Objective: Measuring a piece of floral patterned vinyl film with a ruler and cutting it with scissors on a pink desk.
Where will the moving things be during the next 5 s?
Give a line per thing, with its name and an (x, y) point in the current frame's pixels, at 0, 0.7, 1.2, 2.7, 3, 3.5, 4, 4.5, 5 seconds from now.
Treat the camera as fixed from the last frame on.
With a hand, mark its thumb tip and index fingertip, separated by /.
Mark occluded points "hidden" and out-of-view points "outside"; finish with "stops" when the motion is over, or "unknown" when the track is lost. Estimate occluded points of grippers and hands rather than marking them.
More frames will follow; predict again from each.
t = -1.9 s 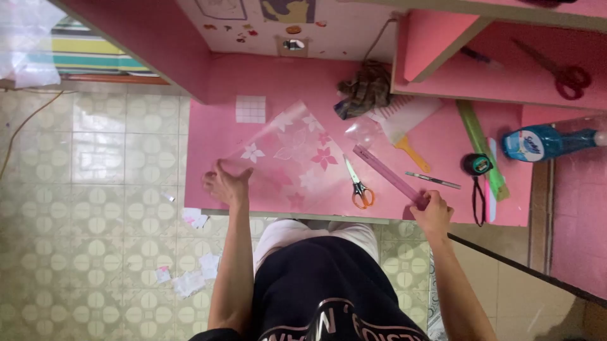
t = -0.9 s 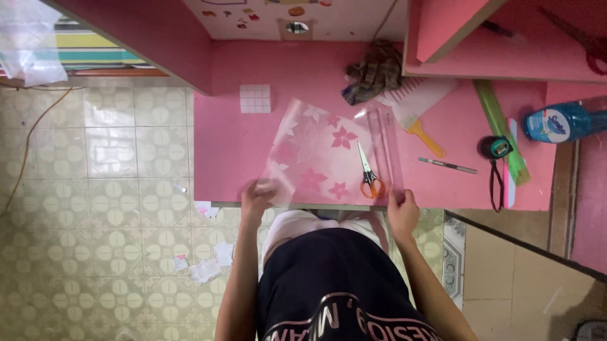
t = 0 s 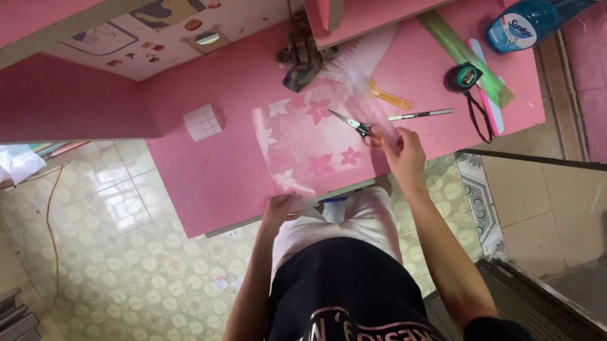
floral vinyl film: (308, 140) (331, 134) (322, 158) stops
pink transparent ruler: (374, 111) (334, 157) (330, 183) (354, 193) (353, 191) (353, 192) (354, 188) stops
orange-handled scissors: (361, 128) (379, 120) stops
left hand: (295, 191)/(298, 194) (327, 199)/(335, 209) (316, 225)/(322, 224) (322, 218)/(319, 219) (319, 213)/(319, 214) (327, 213)/(322, 208) (316, 203)/(317, 202) stops
right hand: (382, 140)/(395, 130) (365, 163)/(366, 148) (367, 186)/(365, 178) (346, 201)/(341, 197) (349, 197)/(342, 196) (347, 196)/(342, 195) (346, 191)/(344, 191) stops

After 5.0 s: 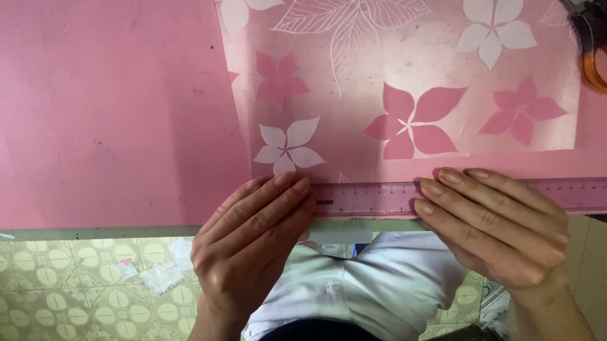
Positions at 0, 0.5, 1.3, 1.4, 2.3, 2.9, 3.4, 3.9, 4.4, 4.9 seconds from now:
floral vinyl film: (394, 63) (393, 67) (395, 66) (395, 65) (396, 64) (398, 64) (397, 63) (401, 67) (406, 68) (399, 69)
pink transparent ruler: (461, 198) (459, 198) (462, 198) (462, 197) (463, 198) (464, 198) (465, 199) (473, 207) (470, 219) (464, 221)
left hand: (309, 209)/(317, 205) (309, 210)/(318, 206) (310, 205)/(319, 209) (309, 203)/(319, 209) (311, 202)/(321, 208) (311, 203)/(323, 208) (310, 203)/(323, 209) (316, 224)/(317, 215) (266, 254)/(257, 258) (282, 259)/(260, 243)
right hand: (418, 200)/(415, 202) (420, 200)/(414, 201) (420, 199)/(417, 201) (419, 199)/(416, 201) (419, 199)/(418, 200) (419, 199)/(418, 202) (420, 199)/(418, 201) (419, 206)/(418, 204) (421, 218)/(418, 218) (422, 218)/(420, 222)

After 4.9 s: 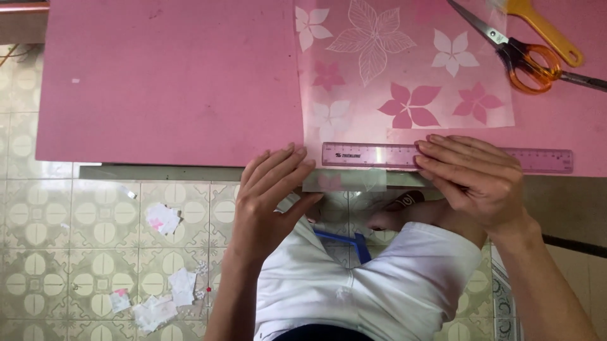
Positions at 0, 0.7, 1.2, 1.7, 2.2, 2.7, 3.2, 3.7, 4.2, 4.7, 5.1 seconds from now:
left hand: (320, 192)/(312, 164) (319, 190)/(316, 173) (318, 189)/(316, 172) (318, 188)/(317, 172) (319, 190)/(317, 172) (320, 189)/(317, 172) (327, 192)/(318, 171) (335, 181)/(324, 164) (330, 185)/(325, 171) (327, 185)/(324, 173) (322, 180)/(324, 174)
right hand: (420, 166)/(419, 160) (420, 166)/(421, 161) (419, 166)/(420, 161) (420, 164)/(419, 160) (420, 165)/(420, 161) (420, 166)/(420, 161) (420, 166)/(421, 160) (419, 161)/(420, 159) (428, 157)/(420, 155) stops

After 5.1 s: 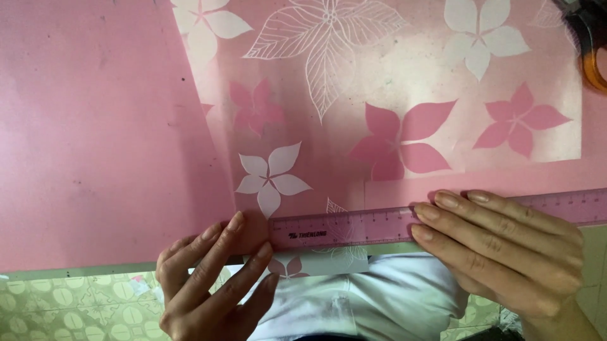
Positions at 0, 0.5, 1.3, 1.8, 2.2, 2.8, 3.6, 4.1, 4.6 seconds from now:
left hand: (271, 259)/(271, 256) (269, 252)/(269, 255) (268, 244)/(267, 257) stops

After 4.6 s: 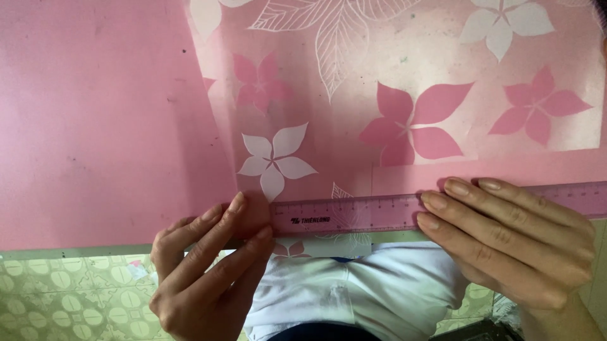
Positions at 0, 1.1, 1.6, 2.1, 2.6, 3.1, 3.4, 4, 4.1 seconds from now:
floral vinyl film: (393, 60) (391, 59) (392, 59) (392, 59) (392, 58) (392, 57) (391, 57) (400, 51) (400, 48)
pink transparent ruler: (462, 208) (462, 208) (461, 208) (462, 208) (463, 208) (463, 206) (464, 210) (474, 233) (473, 232)
left hand: (268, 230)/(268, 239) (269, 230)/(268, 239) (269, 232)/(267, 240) (269, 231)/(268, 237) (269, 231)/(268, 239) (279, 232)/(266, 233) (276, 230)/(267, 234) (271, 243)/(265, 221) (271, 243)/(264, 219)
right hand: (425, 207)/(419, 214) (423, 211)/(420, 217) (427, 210)/(419, 217) (427, 211)/(418, 216) (428, 210)/(421, 214) (429, 212)/(418, 215) (422, 210)/(419, 215) (419, 226)/(422, 230) (420, 223)/(424, 227)

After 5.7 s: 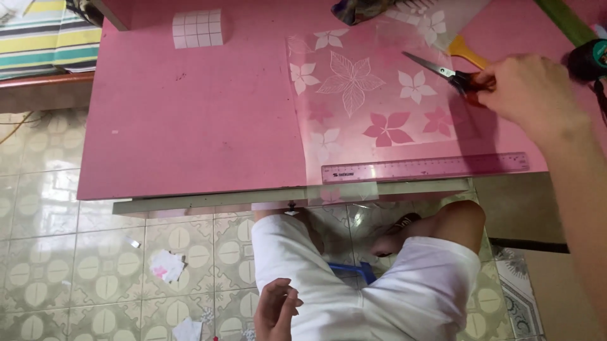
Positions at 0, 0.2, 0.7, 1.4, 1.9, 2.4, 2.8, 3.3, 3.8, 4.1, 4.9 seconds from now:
orange-handled scissors: (463, 81) (463, 77) (518, 150) (352, 286) (339, 266) (336, 263) (335, 259) stops
left hand: (293, 294)/(289, 284) (294, 295)/(292, 285) (300, 272)/(303, 271) (303, 205)/(310, 211) (308, 199)/(315, 207) stops
right hand: (480, 93)/(475, 81) (470, 83)/(485, 81) (518, 162)/(501, 163) (343, 301)/(346, 334) (329, 282)/(336, 311) (324, 276)/(336, 307) (323, 272)/(335, 303) stops

